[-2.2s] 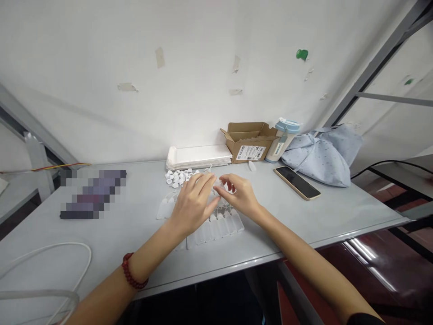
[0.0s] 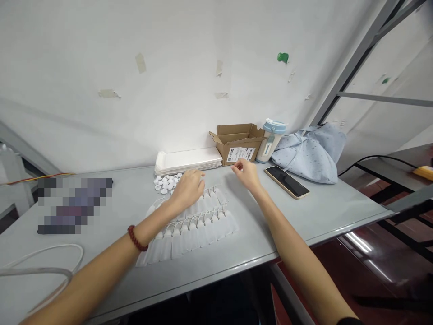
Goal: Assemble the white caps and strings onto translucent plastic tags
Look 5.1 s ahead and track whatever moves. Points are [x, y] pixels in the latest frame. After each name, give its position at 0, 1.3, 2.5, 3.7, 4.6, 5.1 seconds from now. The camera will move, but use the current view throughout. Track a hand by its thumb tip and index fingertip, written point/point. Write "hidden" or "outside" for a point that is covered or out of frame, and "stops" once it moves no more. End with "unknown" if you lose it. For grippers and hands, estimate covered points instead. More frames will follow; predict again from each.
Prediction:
translucent plastic piece with string: [239, 166] [195, 180] [193, 182] [196, 183] [191, 184] [189, 187]
small white cap: hidden hidden hidden [160, 182] [178, 186] [180, 186]
left hand: [202, 182]/[205, 178] [179, 177]/[180, 179] [183, 183]/[183, 182] [160, 183]/[163, 182] [178, 190]/[179, 188] [180, 184]/[180, 183]
right hand: [233, 169]/[232, 170] [193, 183]/[193, 178] [193, 187]/[192, 181] [197, 184]/[190, 181] [195, 186]/[188, 182] [194, 189]/[186, 185]

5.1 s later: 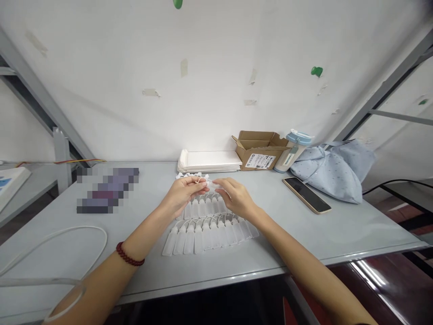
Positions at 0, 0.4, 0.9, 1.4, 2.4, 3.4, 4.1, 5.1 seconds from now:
left hand: [208, 182]/[206, 181] [210, 185]/[206, 183] [211, 190]/[207, 182] [212, 183]/[210, 192] [213, 185]/[212, 191] [212, 185]/[212, 196] [210, 180]/[208, 192] [213, 184]/[211, 194]

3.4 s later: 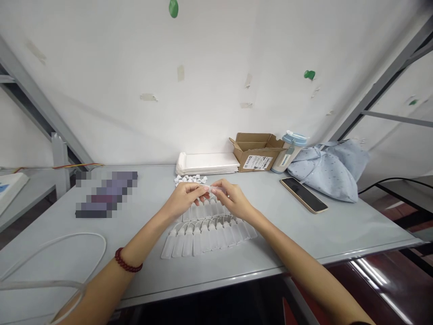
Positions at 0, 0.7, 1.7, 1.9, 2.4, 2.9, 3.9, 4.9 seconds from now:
translucent plastic piece with string: [213, 190] [212, 188] [215, 186] [214, 187] [213, 187] [214, 188] [246, 172] [245, 173]
small white cap: [208, 189] [205, 187] [208, 187] [207, 187] [205, 187] [208, 190] [240, 172] [240, 173]
left hand: [210, 187]/[210, 197] [208, 182]/[207, 194] [211, 186]/[210, 196] [210, 189]/[209, 192] [210, 184]/[208, 197] [211, 188]/[205, 201] [198, 191]/[199, 191] [200, 193]/[200, 200]
right hand: [213, 189]/[212, 190] [214, 191]/[212, 188] [217, 186]/[214, 188] [217, 185]/[215, 190] [216, 186]/[213, 187] [217, 185]/[217, 192] [249, 175]/[244, 170] [244, 176]/[241, 174]

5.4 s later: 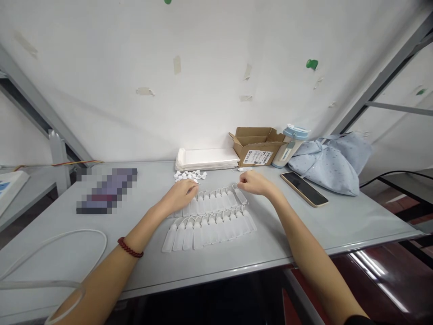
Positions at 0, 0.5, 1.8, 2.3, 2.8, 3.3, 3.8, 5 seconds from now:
translucent plastic piece with string: [241, 197] [241, 196] [227, 179] [217, 180] [213, 182] [214, 186] [213, 187] [218, 186]
small white cap: hidden hidden [200, 184] [203, 182] [205, 180] [207, 184] [207, 187] [212, 186]
left hand: [198, 188]/[197, 197] [193, 187]/[200, 189] [202, 185]/[202, 183] [205, 183]/[204, 180] [206, 178]/[207, 176] [211, 184]/[211, 184] [209, 180]/[207, 186] [215, 185]/[208, 199]
right hand: [242, 185]/[247, 187] [237, 194]/[248, 193] [223, 180]/[223, 178] [217, 180]/[213, 180] [214, 181]/[209, 186] [214, 181]/[215, 191] [213, 180]/[215, 184] [216, 181]/[216, 186]

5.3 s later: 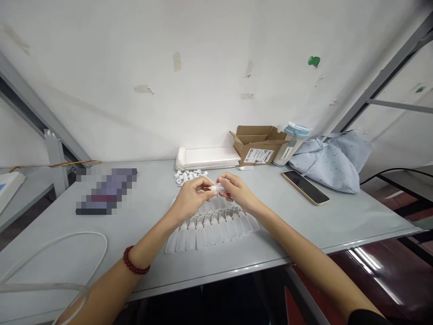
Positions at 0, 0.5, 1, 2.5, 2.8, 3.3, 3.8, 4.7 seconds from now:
translucent plastic piece with string: [221, 189] [220, 188] [219, 186] [216, 183] [215, 181] [216, 186] stops
small white cap: [214, 189] [215, 188] [214, 186] [210, 183] [205, 183] [209, 187] [214, 187] [208, 185]
left hand: [219, 191]/[216, 190] [219, 185]/[214, 196] [217, 188]/[215, 188] [215, 179]/[214, 195] [209, 177]/[205, 193] [213, 180]/[212, 196] [217, 184]/[210, 202] [210, 185]/[209, 188]

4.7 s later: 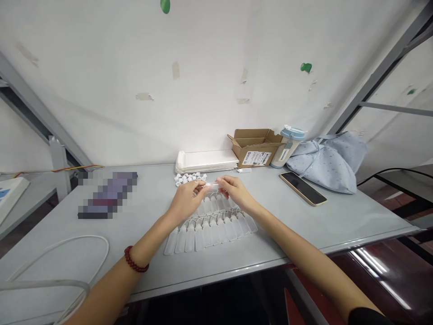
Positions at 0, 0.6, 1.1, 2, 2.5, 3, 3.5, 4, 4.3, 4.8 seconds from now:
translucent plastic piece with string: [214, 187] [243, 168] [245, 174] [248, 172] stops
small white cap: [206, 187] [238, 168] [239, 174] stops
small white cap: hidden hidden hidden hidden hidden [210, 189] [213, 189] [204, 188] [203, 188] [192, 186]
left hand: [208, 187]/[207, 190] [187, 183]/[192, 183] [197, 185]/[198, 190] [198, 186]/[199, 193] [200, 184]/[201, 190] [202, 189]/[208, 188] [214, 193]/[217, 194] [206, 188]/[203, 200] [204, 187]/[200, 200] [199, 184]/[203, 182]
right hand: [217, 178]/[219, 187] [241, 166]/[241, 168] [245, 170]/[247, 170] [249, 170]/[252, 169] [235, 182]/[241, 187] [234, 190]/[241, 194] [233, 196]/[239, 198] stops

